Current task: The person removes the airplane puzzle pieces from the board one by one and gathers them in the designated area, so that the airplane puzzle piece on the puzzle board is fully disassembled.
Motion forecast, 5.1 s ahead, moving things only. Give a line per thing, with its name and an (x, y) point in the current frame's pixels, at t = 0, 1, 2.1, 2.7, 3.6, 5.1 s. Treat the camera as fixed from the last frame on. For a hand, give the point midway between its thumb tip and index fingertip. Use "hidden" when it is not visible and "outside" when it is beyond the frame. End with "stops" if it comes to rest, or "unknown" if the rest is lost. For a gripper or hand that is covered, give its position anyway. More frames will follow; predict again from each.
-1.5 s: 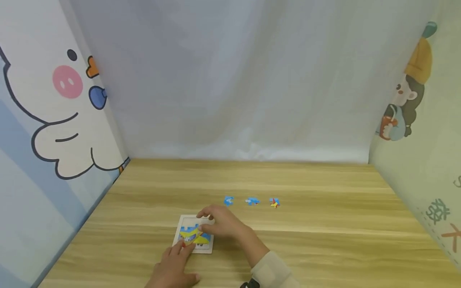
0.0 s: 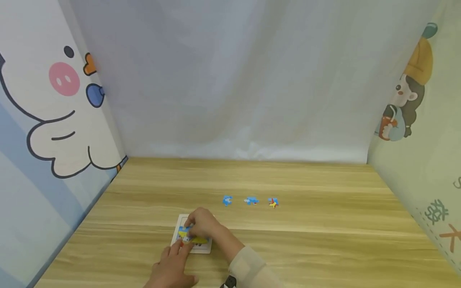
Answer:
blue puzzle piece with yellow wingtip: (183, 231) (181, 229) (199, 225) (212, 221) (227, 215) (229, 215)
right hand: (187, 227) (186, 223) (203, 220) (216, 216) (227, 209) (220, 214)

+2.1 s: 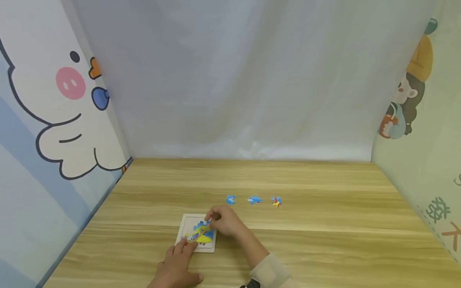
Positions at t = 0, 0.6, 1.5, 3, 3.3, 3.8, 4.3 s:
blue puzzle piece with yellow wingtip: (203, 224) (216, 221) (230, 214) stops
right hand: (207, 219) (219, 215) (231, 208) (223, 213) (219, 212) (205, 218) (199, 224)

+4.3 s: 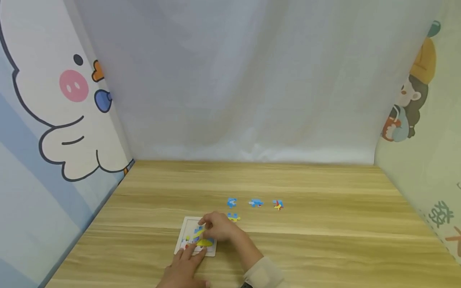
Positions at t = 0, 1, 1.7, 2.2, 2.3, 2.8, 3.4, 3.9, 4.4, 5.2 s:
blue and yellow fuselage puzzle piece: (200, 232) (199, 231) (198, 227) (205, 226) (209, 224) (221, 223) (239, 220) (251, 218) (256, 217) (256, 216)
right hand: (200, 226) (200, 227) (200, 220) (206, 217) (210, 216) (221, 213) (238, 210) (249, 209) (253, 209) (254, 208)

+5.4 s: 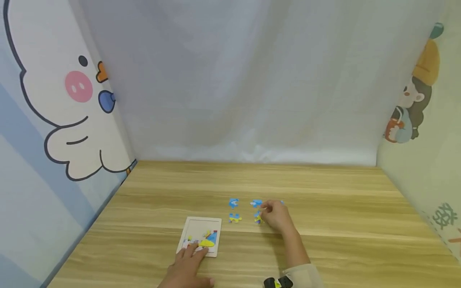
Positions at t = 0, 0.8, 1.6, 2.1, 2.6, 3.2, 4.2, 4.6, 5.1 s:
blue and yellow puzzle piece with red corner: (212, 235) (212, 235) (212, 235) (212, 235) (212, 234) (210, 232) (230, 224) (240, 222) (256, 220)
right hand: (255, 207) (239, 211) (213, 226) (213, 231) (214, 230) (213, 226) (230, 219) (239, 216) (253, 214)

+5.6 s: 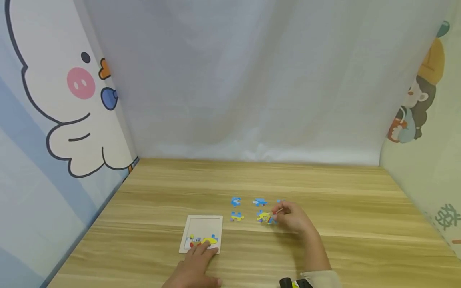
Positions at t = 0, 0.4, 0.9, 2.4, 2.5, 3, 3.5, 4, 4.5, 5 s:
blue and yellow puzzle piece with red corner: (271, 218) (280, 217) (283, 219) hidden hidden (286, 220) stops
right hand: (268, 211) (277, 211) (281, 212) (258, 210) (253, 211) (228, 215) (212, 217) (198, 222) (193, 231) (194, 231)

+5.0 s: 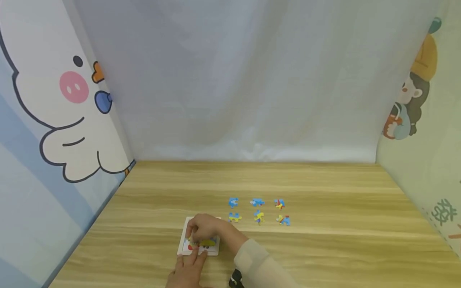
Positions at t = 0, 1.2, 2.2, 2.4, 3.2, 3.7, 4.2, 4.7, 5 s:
white puzzle piece with red nose: (188, 244) (189, 243) (186, 236) (189, 234) (216, 233) (228, 233) (234, 236) stops
left hand: (208, 262) (209, 263) (210, 261) (210, 261) (212, 261) (214, 263) (219, 264) stops
right hand: (191, 233) (189, 234) (186, 226) (189, 225) (215, 222) (228, 223) (232, 226) (232, 225) (230, 222)

